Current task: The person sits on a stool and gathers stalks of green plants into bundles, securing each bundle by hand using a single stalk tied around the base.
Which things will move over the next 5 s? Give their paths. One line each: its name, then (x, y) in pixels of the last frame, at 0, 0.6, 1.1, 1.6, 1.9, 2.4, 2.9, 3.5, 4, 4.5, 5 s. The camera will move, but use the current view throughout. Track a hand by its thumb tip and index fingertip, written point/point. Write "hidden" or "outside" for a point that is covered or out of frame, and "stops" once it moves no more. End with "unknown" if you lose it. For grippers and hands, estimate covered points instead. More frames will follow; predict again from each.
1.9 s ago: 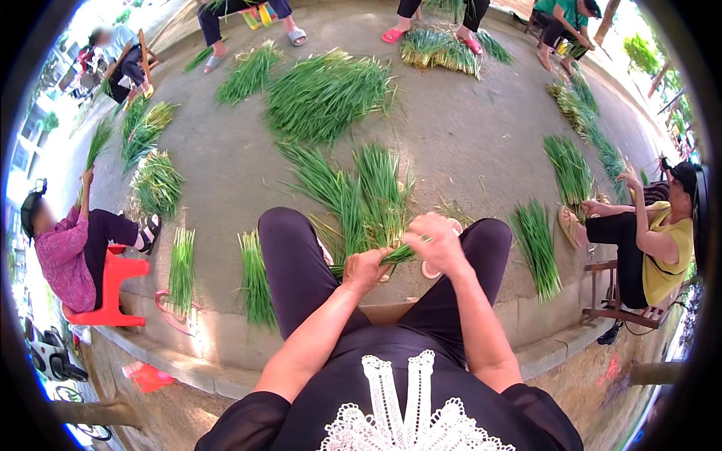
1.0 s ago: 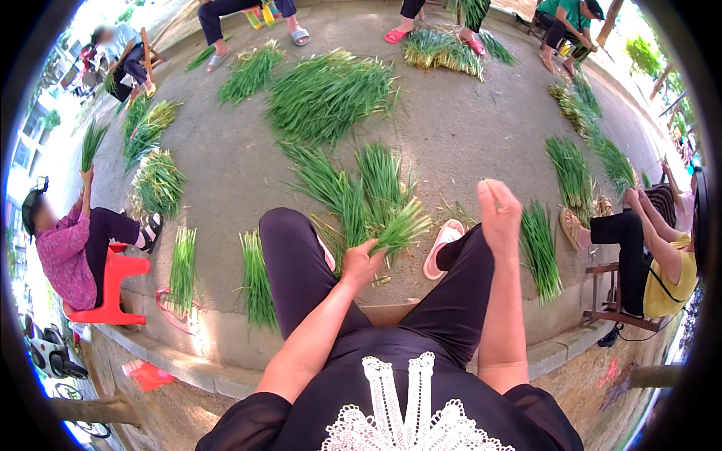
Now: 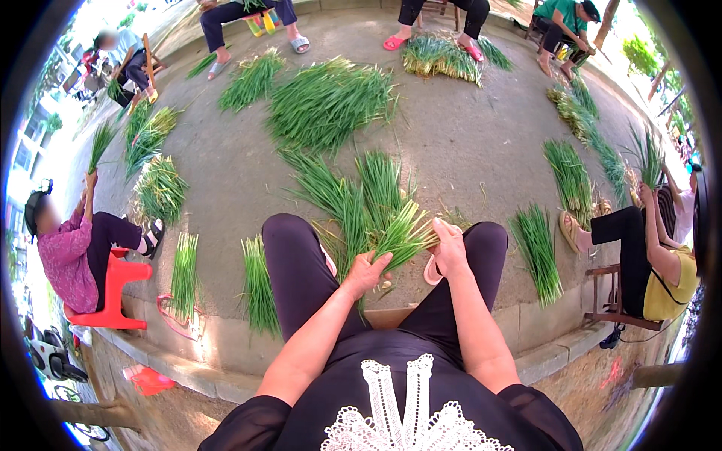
large bunch of green stalks: (395, 241) (382, 227) (405, 253) (389, 233) (402, 245) (408, 251) (431, 224) (427, 195) (378, 224) (339, 208) (360, 201)
left hand: (391, 254)/(393, 258) (375, 242)/(379, 253) (398, 264)/(399, 272) (385, 249)/(389, 258) (395, 261)/(395, 268) (399, 267)/(399, 267) (386, 259)/(386, 263) (392, 269)/(388, 260) (413, 217)/(420, 206) (367, 213)/(375, 208) (392, 237)/(402, 235)
right hand: (435, 220)/(427, 221) (421, 230)/(418, 224) (412, 237)/(407, 224) (395, 252)/(393, 234) (410, 237)/(406, 225) (428, 220)/(420, 223) (489, 186)/(481, 190) (492, 187)/(481, 185) (438, 204)/(425, 203) (473, 211)/(466, 215) (390, 274)/(384, 281)

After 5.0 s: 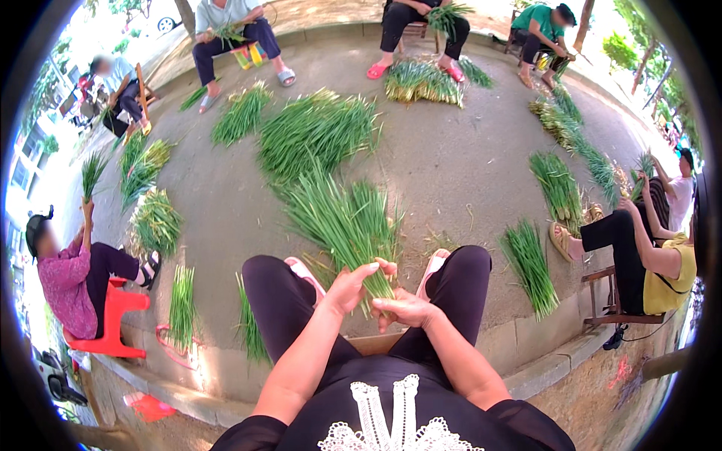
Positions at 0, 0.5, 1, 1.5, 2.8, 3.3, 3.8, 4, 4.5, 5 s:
large bunch of green stalks: (344, 233) (339, 228) (329, 227) (330, 233) (329, 227) (366, 234) (349, 229) (353, 230) (357, 230) (341, 227)
small bunch of green stalks: hidden hidden hidden hidden hidden hidden (432, 216) (420, 210) (392, 215) (405, 214)
left hand: (375, 266)/(386, 264) (381, 276)/(389, 270) (368, 269)/(376, 267) (364, 265)/(373, 261) (355, 259)/(356, 260) (375, 272)/(378, 278) (359, 260)/(371, 265) (365, 264)/(374, 267) (368, 267)/(376, 271) (357, 260)/(364, 264)
right hand: (377, 301)/(372, 307) (373, 286)/(371, 282) (376, 279)/(370, 277) (410, 256)/(408, 250) (412, 249)/(437, 224) (385, 258)/(380, 269) (430, 231)/(421, 233) (396, 239)/(394, 244) (382, 241)/(384, 253) (401, 249)/(407, 259)

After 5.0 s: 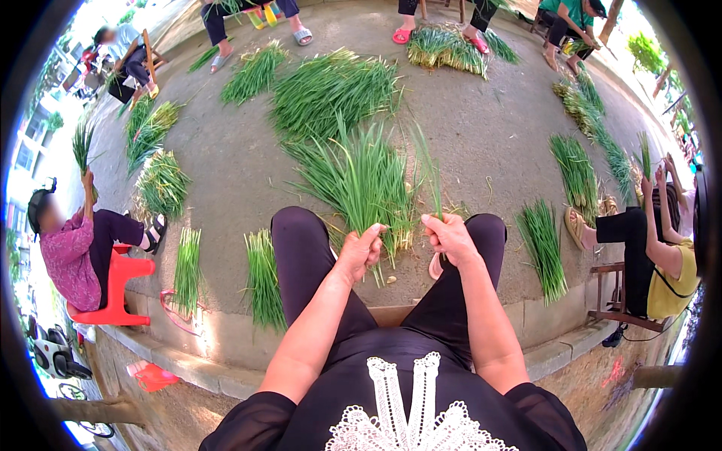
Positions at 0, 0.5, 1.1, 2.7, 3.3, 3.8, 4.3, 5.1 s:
large bunch of green stalks: (361, 189) (363, 191) (366, 197) (349, 191) (364, 198) (369, 193) (407, 220) (375, 193)
small bunch of green stalks: (432, 180) (392, 205) (390, 215) (465, 192) (408, 212) (403, 208) (431, 207) (432, 194)
left hand: (377, 226)/(384, 230) (378, 224)/(387, 225) (383, 232)/(394, 232) (377, 228)/(388, 233) (382, 232)/(393, 235) (388, 237)/(397, 240) (405, 261)/(400, 274) (385, 234)/(398, 240)
right hand: (425, 218)/(431, 228) (400, 229)/(399, 237) (391, 244)/(391, 249) (444, 211)/(442, 209) (407, 236)/(400, 242) (401, 257)/(396, 253) (403, 239)/(410, 254) (415, 227)/(415, 237)

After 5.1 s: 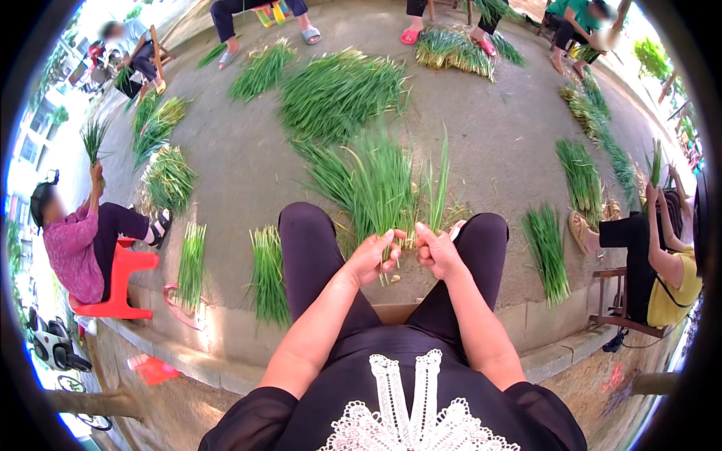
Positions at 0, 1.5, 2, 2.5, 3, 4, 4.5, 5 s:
large bunch of green stalks: (381, 192) (377, 198) (383, 198) (378, 201) (344, 199) (378, 195) (364, 195) (382, 199)
small bunch of green stalks: (438, 194) (408, 210) (410, 209) (414, 210) (489, 209) (419, 206) (436, 211) (410, 208)
left hand: (390, 232)/(403, 238) (392, 237)/(400, 238) (399, 244)/(402, 246) (393, 243)/(397, 244) (370, 229)/(375, 230) (389, 235)/(396, 237) (384, 230)/(397, 232) (396, 240)/(403, 243)
right hand: (420, 225)/(420, 236) (402, 244)/(400, 247) (400, 242)/(403, 248) (408, 243)/(409, 247) (473, 211)/(468, 208) (416, 232)/(414, 241) (421, 237)/(419, 233) (398, 251)/(403, 259)

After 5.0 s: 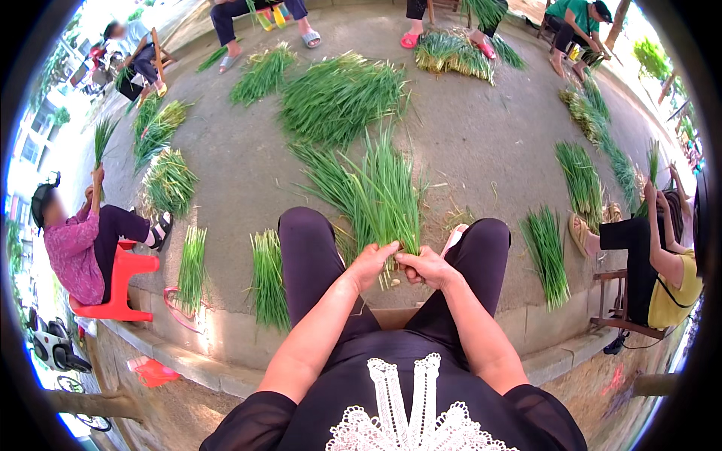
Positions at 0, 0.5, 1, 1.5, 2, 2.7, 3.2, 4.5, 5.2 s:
large bunch of green stalks: (381, 203) (369, 199) (360, 198) (383, 206) (371, 202) (352, 202) (379, 202) (386, 204) (362, 202)
small bunch of green stalks: (410, 212) (422, 214) (452, 208) (411, 211) (408, 214) (472, 207) (417, 209) (431, 193) (426, 211)
left hand: (395, 245)/(402, 247) (385, 240)/(392, 241) (380, 233)/(392, 235) (398, 245)/(405, 252) (392, 243)/(398, 244) (378, 238)/(383, 240) (395, 248)/(396, 253) (396, 246)/(401, 252) (383, 235)/(392, 239)
right hand: (397, 255)/(402, 264) (419, 236)/(415, 244) (436, 233)/(432, 229) (394, 258)/(396, 260) (399, 256)/(396, 261) (445, 223)/(444, 218) (406, 242)/(409, 247) (415, 233)/(418, 242) (413, 235)/(413, 244)

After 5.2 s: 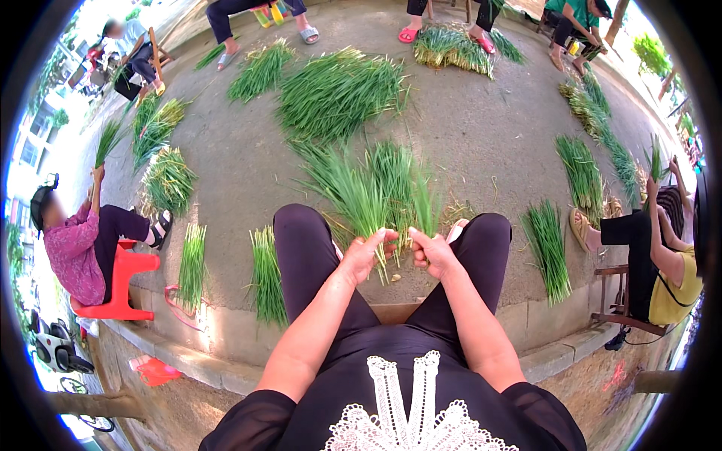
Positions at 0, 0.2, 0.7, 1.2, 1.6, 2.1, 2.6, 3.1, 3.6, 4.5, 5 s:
large bunch of green stalks: (361, 197) (374, 194) (374, 197) (363, 199) (374, 199) (376, 199) (333, 191) (371, 178) (351, 167) (366, 195) (375, 200)
small bunch of green stalks: (425, 205) (411, 205) (410, 205) (420, 210) (413, 207) (411, 206) (423, 207) (409, 215) (408, 213) stops
left hand: (382, 231)/(392, 234) (389, 234)/(399, 237) (390, 235)/(399, 237) (383, 232)/(394, 232) (390, 237)/(401, 239) (390, 237)/(399, 239) (366, 221)/(371, 221) (394, 218)/(397, 216) (372, 210)/(374, 210) (391, 231)/(402, 232) (398, 237)/(409, 238)
right hand: (413, 230)/(413, 239) (396, 240)/(397, 250) (394, 247)/(397, 251) (408, 241)/(403, 240) (391, 249)/(390, 252) (393, 251)/(391, 254) (409, 242)/(406, 243) (398, 257)/(400, 260) (401, 256)/(403, 260) (401, 248)/(399, 245) (396, 251)/(397, 253)

